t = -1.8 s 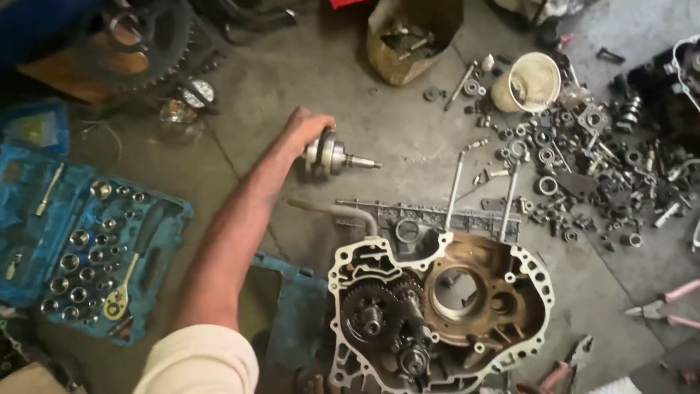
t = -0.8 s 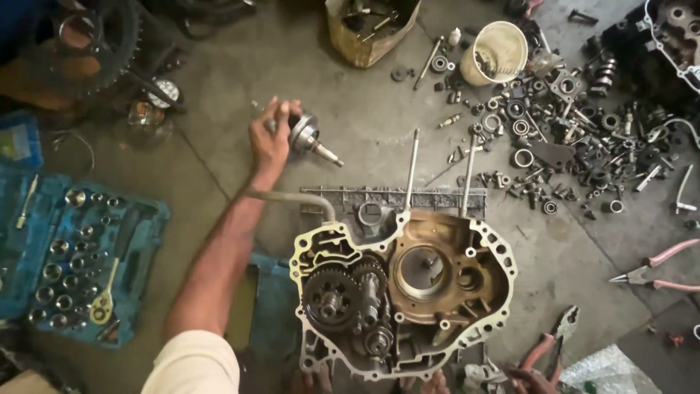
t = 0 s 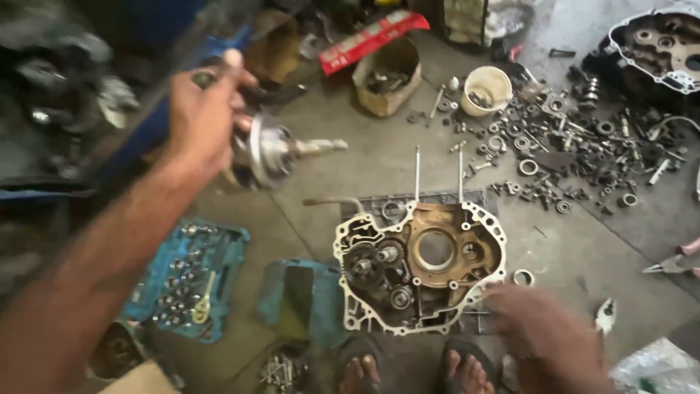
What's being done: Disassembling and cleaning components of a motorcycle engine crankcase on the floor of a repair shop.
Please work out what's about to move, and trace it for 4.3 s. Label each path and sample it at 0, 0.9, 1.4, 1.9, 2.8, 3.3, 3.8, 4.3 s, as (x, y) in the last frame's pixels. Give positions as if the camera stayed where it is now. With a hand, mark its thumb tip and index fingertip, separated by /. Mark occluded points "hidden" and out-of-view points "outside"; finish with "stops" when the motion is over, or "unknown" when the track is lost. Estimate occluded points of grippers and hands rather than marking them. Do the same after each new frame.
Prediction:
steel crankshaft with connecting rod: (264, 150) (406, 269) (453, 293) (488, 288) (481, 276) (478, 274) (478, 266) (483, 270)
left hand: (238, 59)/(248, 91) (426, 141)/(434, 178) (435, 152)/(438, 174) (490, 199)/(497, 204) (490, 198)/(486, 185) (484, 193)/(481, 183) (487, 191)/(482, 176) (489, 189)/(484, 176)
right hand: (495, 322)/(484, 302) (307, 309)/(301, 274) (466, 313)/(470, 333) (508, 269)/(517, 304) (491, 248)/(501, 283) (488, 247)/(501, 283) (484, 244)/(496, 280) (490, 242)/(503, 277)

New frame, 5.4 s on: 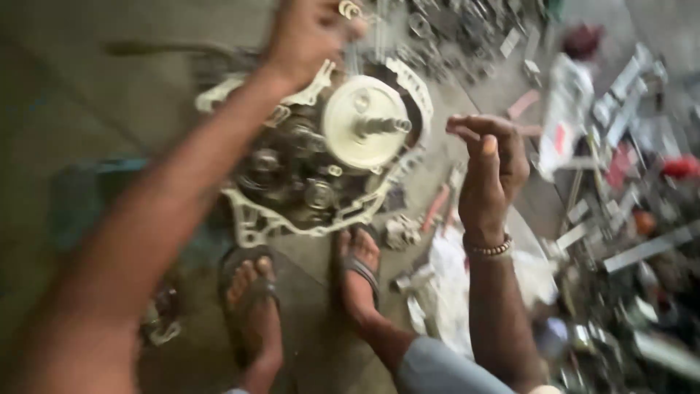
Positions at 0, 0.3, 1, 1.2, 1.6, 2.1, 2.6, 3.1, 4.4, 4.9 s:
steel crankshaft with connecting rod: (364, 124) (346, 120) (369, 122) (373, 124) (382, 116) (379, 130) (375, 130) (378, 127) (380, 131) (380, 133)
steel club hammer: (415, 280) (413, 273) (455, 242) (407, 191) (405, 155) (458, 65) (382, 66) (445, 63) (438, 66) (398, 78)
left hand: (357, 24)/(360, 14) (348, 28)/(351, 29) (376, 21)/(371, 9) (378, 22)/(374, 9) (385, 27)/(378, 14) (386, 33)/(382, 21) (381, 35)/(378, 19) (383, 37)/(380, 23) (388, 35)/(383, 16) (389, 39)/(385, 23)
right hand: (485, 136)/(458, 130) (418, 264)/(425, 267) (443, 268)/(437, 270) (412, 227)/(410, 212) (392, 190)/(403, 173) (463, 112)/(454, 101) (409, 98)/(404, 79) (451, 120)/(434, 109) (455, 101)/(443, 92) (420, 108)/(423, 102)

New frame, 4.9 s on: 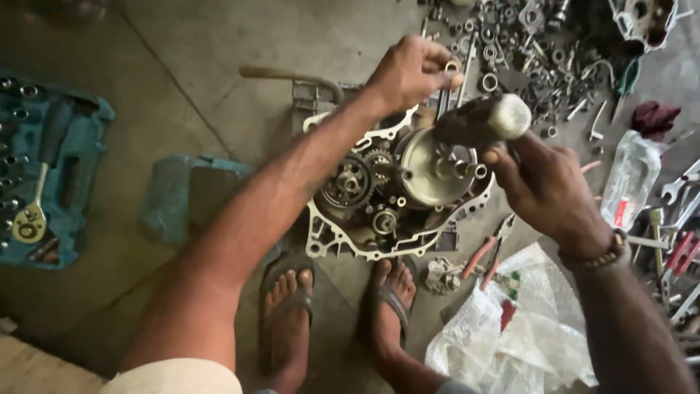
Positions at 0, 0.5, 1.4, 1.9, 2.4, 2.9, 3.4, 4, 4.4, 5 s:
steel crankshaft with connecting rod: (436, 167) (434, 160) (438, 161) (442, 159) (442, 152) (435, 155) (431, 162) (439, 162) (430, 161) (433, 153)
steel club hammer: (485, 121) (441, 205) (511, 128) (577, 200) (459, 179) (533, 168) (504, 114) (559, 115) (511, 195) (451, 185)
left hand: (461, 78)/(458, 63) (453, 76)/(452, 62) (455, 76)/(452, 59) (464, 71)/(456, 50) (463, 71)/(461, 51) (452, 68)/(450, 48) (450, 74)/(447, 59) (452, 76)/(447, 56) (450, 78)/(446, 60) (448, 72)/(445, 56)
right hand: (495, 151)/(495, 145) (466, 240)/(464, 233) (500, 157)/(495, 141) (548, 225)/(542, 191) (464, 217)/(469, 217) (508, 195)/(503, 195) (501, 134)/(492, 143) (534, 150)/(517, 138) (504, 224)/(501, 228) (436, 214)/(447, 213)

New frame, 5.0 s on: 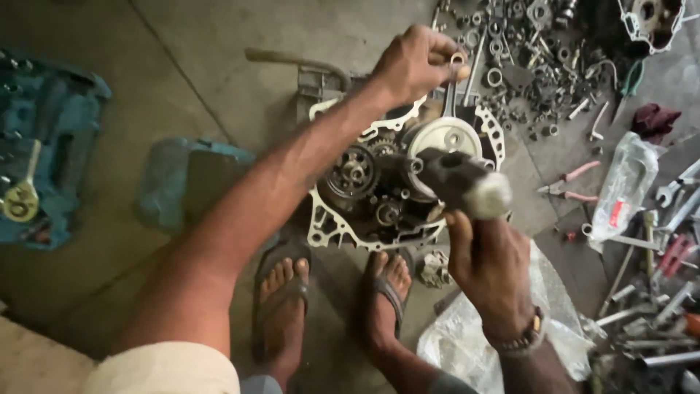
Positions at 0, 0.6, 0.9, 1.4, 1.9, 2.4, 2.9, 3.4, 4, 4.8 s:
steel crankshaft with connecting rod: (443, 153) (442, 159) (439, 166) (436, 166) (438, 161) (438, 161) (440, 160) (441, 170) (445, 158) (442, 168)
steel club hammer: (464, 184) (520, 147) (508, 149) (469, 123) (530, 172) (482, 220) (450, 185) (490, 128) (537, 228) (551, 158)
right hand: (448, 212)/(458, 212) (533, 177)/(520, 184) (515, 174)/(515, 190) (492, 150)/(480, 135) (535, 197)/(529, 209) (475, 241)/(474, 232) (457, 215)/(465, 214) (508, 154)/(507, 155) (507, 245)/(510, 223) (537, 182)/(531, 182)

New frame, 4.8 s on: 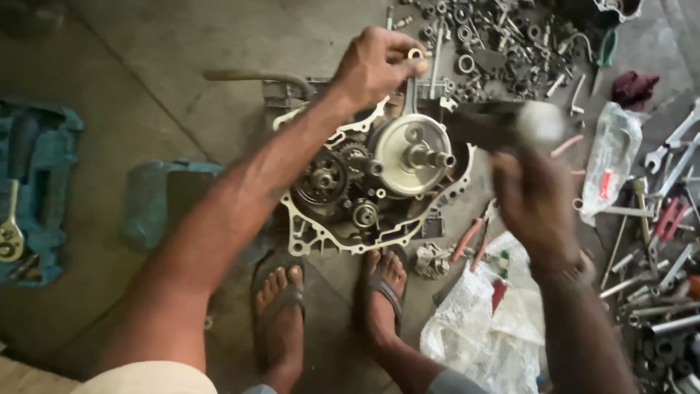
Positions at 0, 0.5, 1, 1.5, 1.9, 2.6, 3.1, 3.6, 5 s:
steel crankshaft with connecting rod: (411, 154) (408, 159) (407, 163) (410, 156) (403, 165) (388, 156) (391, 156) (390, 155) (401, 146)
steel club hammer: (509, 128) (472, 117) (421, 121) (477, 158) (408, 137) (462, 155) (420, 125) (421, 110) (390, 158)
left hand: (425, 66)/(421, 45) (417, 75)/(417, 60) (419, 76)/(419, 60) (420, 73)/(417, 58) (419, 77)/(416, 59) (405, 75)/(406, 55) (404, 72)/(402, 53) (401, 69)/(402, 53) (414, 66)/(408, 54)
right hand: (498, 154)/(494, 155) (474, 148)/(476, 149) (451, 144)/(446, 127) (484, 182)/(485, 178) (447, 145)/(441, 136) (467, 181)/(469, 183) (434, 137)/(422, 116) (438, 136)/(436, 128) (401, 187)/(413, 194)

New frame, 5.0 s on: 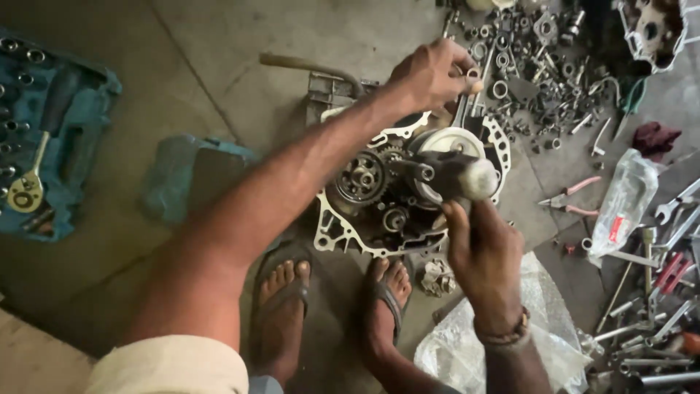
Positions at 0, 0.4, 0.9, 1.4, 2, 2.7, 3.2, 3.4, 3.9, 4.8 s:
steel crankshaft with connecting rod: (448, 163) (453, 160) (443, 160) (451, 145) (453, 157) (435, 157) (428, 154) (441, 151) (437, 144) (421, 142)
steel club hammer: (460, 177) (465, 290) (438, 335) (455, 309) stops
left hand: (480, 86)/(474, 72) (487, 80)/(475, 62) (473, 81)/(471, 63) (476, 64)/(473, 51) (479, 101)/(473, 94) (451, 94)/(433, 89) (429, 52)/(419, 47) (440, 72)/(435, 63) (465, 56)/(455, 56) (433, 98)/(422, 86)
right hand: (453, 206)/(462, 215) (466, 338)/(450, 343) (472, 326)/(463, 324) (502, 130)/(471, 149) (559, 177)/(518, 162) (543, 180)/(528, 177) (526, 183)/(515, 179) (522, 182)/(514, 178) (525, 181)/(517, 176) (528, 183)/(517, 179)

